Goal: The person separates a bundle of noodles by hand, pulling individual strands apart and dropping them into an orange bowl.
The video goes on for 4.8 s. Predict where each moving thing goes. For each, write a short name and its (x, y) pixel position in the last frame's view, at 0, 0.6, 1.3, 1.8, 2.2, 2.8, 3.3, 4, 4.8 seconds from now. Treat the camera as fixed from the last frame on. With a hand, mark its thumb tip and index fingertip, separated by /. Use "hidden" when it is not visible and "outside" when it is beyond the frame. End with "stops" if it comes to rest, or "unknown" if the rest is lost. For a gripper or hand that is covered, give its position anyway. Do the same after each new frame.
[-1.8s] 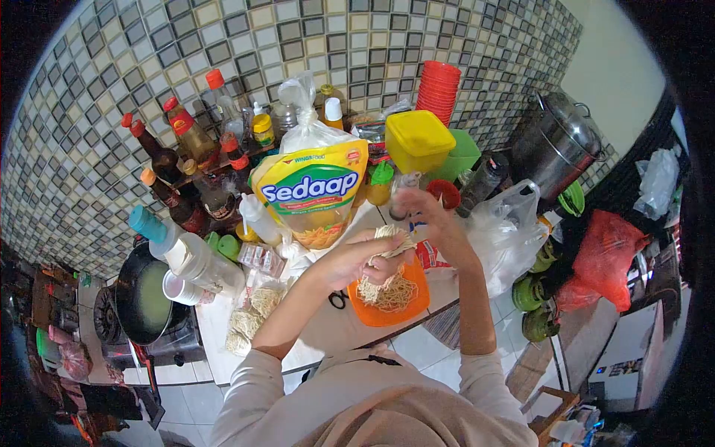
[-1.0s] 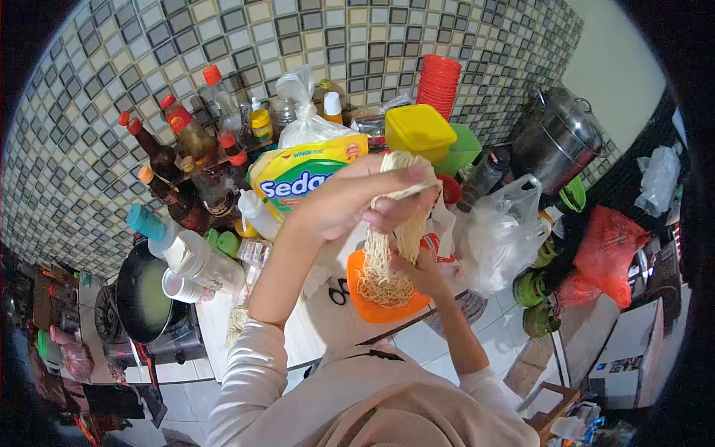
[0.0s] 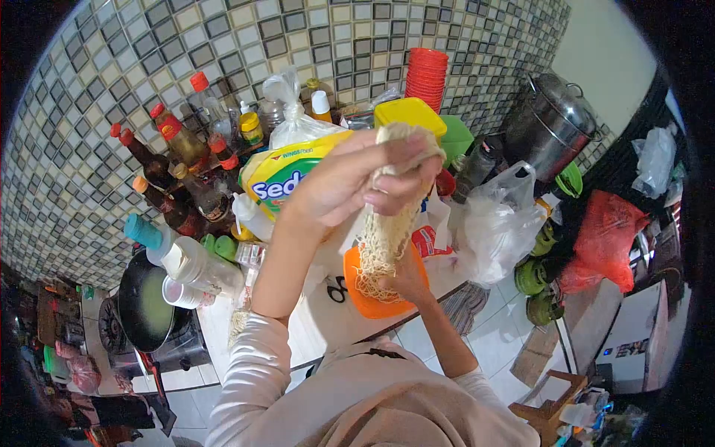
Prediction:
bundle of pale yellow noodles: (397, 190) (396, 194) (373, 171) (377, 183) (373, 187) (356, 165) (348, 166) (382, 205) (394, 212)
left hand: (419, 132)/(427, 175) (410, 127)/(415, 174) (368, 92)/(383, 150) (386, 124)/(398, 168) (373, 123)/(385, 167) (339, 107)/(343, 153) (327, 101)/(331, 151) (392, 178)/(393, 213) (388, 199)/(420, 212)
right hand: (373, 277)/(385, 230) (384, 271)/(382, 264) (385, 277)/(392, 269) (374, 270)/(382, 232) (395, 254)/(387, 249) (401, 256)/(394, 269) (406, 261)/(395, 262) (394, 223)/(410, 150) (400, 185)/(387, 159)

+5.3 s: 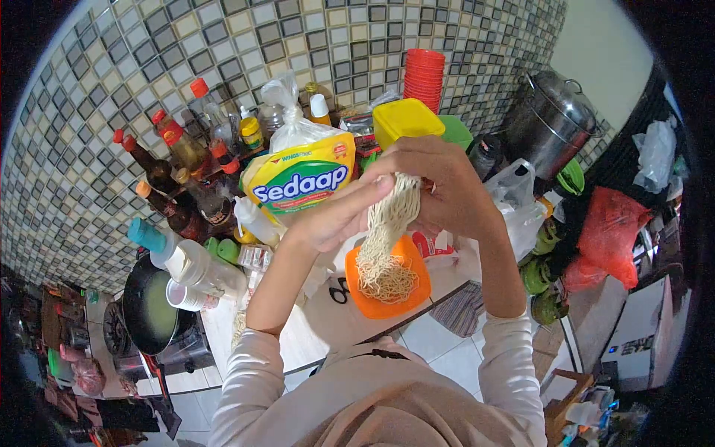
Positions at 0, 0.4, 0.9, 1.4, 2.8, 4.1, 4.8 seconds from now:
bundle of pale yellow noodles: (391, 215) (400, 226) (394, 217) (394, 217) (398, 204) (403, 205) (394, 203)
left hand: (383, 174)/(407, 162) (410, 204)/(429, 203) (384, 175)/(421, 178) (380, 166)/(431, 181) (380, 179)/(407, 162) (388, 188)/(415, 176) (384, 182)/(409, 175)
right hand: (396, 198)/(379, 172) (416, 196)/(393, 164) (438, 186)/(416, 166) (445, 194)/(419, 159) (425, 184)/(435, 170) (427, 153)/(424, 156) (408, 182)/(418, 172)

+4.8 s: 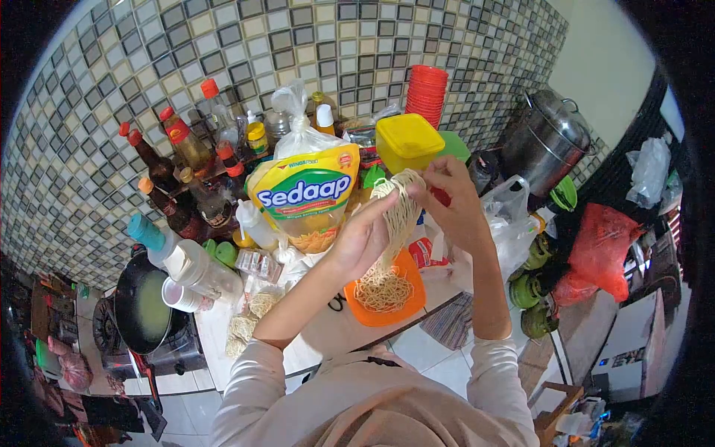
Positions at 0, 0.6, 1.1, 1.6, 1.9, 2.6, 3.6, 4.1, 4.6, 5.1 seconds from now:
bundle of pale yellow noodles: (399, 212) (395, 213) (389, 229) (389, 228) (392, 228) (387, 229) (366, 232) (365, 239) stops
left hand: (392, 192)/(414, 186) (395, 191)/(414, 179) (381, 184)/(411, 176) (393, 182)/(427, 180) (386, 178)/(430, 182) (391, 186)/(426, 184) (357, 192)/(402, 192) unknown
right hand: (412, 193)/(421, 184) (396, 217)/(401, 192) (383, 230)/(394, 212) (406, 217)/(406, 202) (408, 212)/(406, 200) (425, 244)/(424, 246) (392, 283)/(394, 278) (408, 264)/(405, 268) (421, 236)/(413, 238) (463, 167)/(447, 176)

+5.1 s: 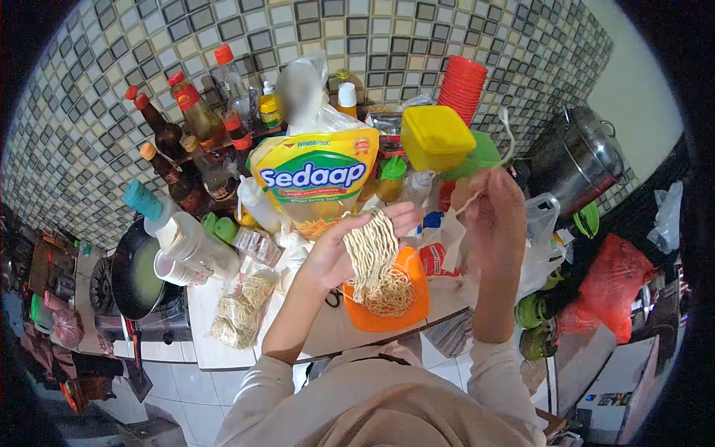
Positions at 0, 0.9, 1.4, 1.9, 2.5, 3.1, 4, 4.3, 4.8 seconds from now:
bundle of pale yellow noodles: (371, 249) (377, 272) (376, 247) (374, 254) (389, 261) (392, 277) (376, 244) (368, 253) (366, 256)
left hand: (368, 213)/(411, 207) (387, 250)/(432, 236) (376, 206)/(432, 196) (379, 220)/(424, 212) (393, 227)/(427, 231) (402, 237)/(449, 259) (372, 193)/(431, 196) (357, 201)/(415, 204) (364, 214)/(408, 208)
right hand: (500, 177)/(479, 186) (410, 232)/(404, 231) (398, 277)/(402, 274) (414, 268)/(417, 266) (421, 263)/(430, 252) (427, 212)/(426, 206) (397, 275)/(402, 269) (407, 271)/(409, 269) (431, 270)/(435, 261)

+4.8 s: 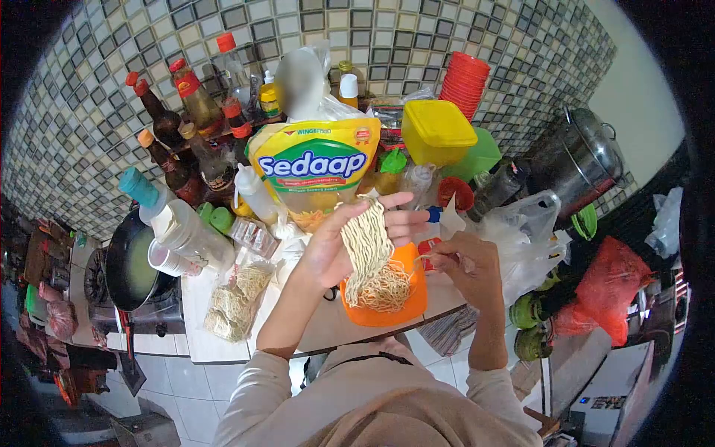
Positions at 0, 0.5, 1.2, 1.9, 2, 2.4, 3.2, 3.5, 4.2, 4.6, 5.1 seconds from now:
bundle of pale yellow noodles: (366, 244) (392, 267) (367, 249) (364, 245) (365, 245) (378, 259) (371, 255) (377, 265) (360, 266) (364, 263) (365, 258)
left hand: (365, 199)/(410, 197) (419, 256)/(443, 253) (373, 213)/(411, 215) (368, 207)/(406, 209) (370, 209)/(404, 209) (401, 241)/(423, 228) (384, 221)/(388, 244) (394, 235)/(385, 263) (372, 245)/(388, 279) (385, 239)/(402, 263) (382, 229)/(410, 242)
right hand: (432, 261)/(436, 252) (424, 225)/(421, 213) (394, 279)/(395, 268) (427, 262)/(425, 257) (436, 259)/(433, 253) (443, 238)/(440, 229) (444, 254)/(444, 230) (474, 226)/(463, 214) (388, 256)/(384, 245) (395, 265)/(396, 260) (417, 247)/(418, 244)

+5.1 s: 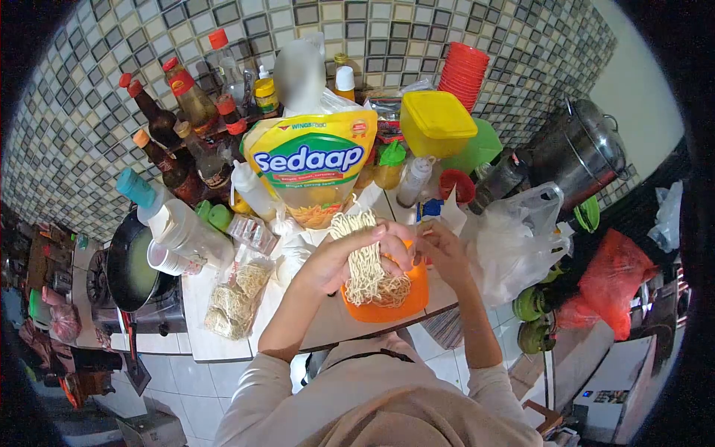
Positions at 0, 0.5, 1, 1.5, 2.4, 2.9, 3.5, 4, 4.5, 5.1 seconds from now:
bundle of pale yellow noodles: (362, 255) (375, 255) (378, 268) (359, 264) (343, 248) (370, 253) (384, 269) (368, 260) (346, 249) (335, 203)
left hand: (379, 225)/(408, 237) (387, 214)/(412, 230) (388, 244)/(424, 282) (369, 236)/(406, 271) (349, 218)/(388, 249) (394, 227)/(408, 235) (420, 273)/(421, 289) (378, 220)/(380, 253) (357, 217)/(358, 238) (354, 155)/(360, 195)
right hand: (417, 241)/(418, 238) (461, 208)/(459, 193) (424, 135)/(418, 136) (392, 242)/(386, 224) (415, 254)/(412, 248) (434, 239)/(429, 232) (400, 218)/(408, 210) (438, 195)/(437, 189) (384, 287)/(390, 277) (426, 253)/(423, 255)

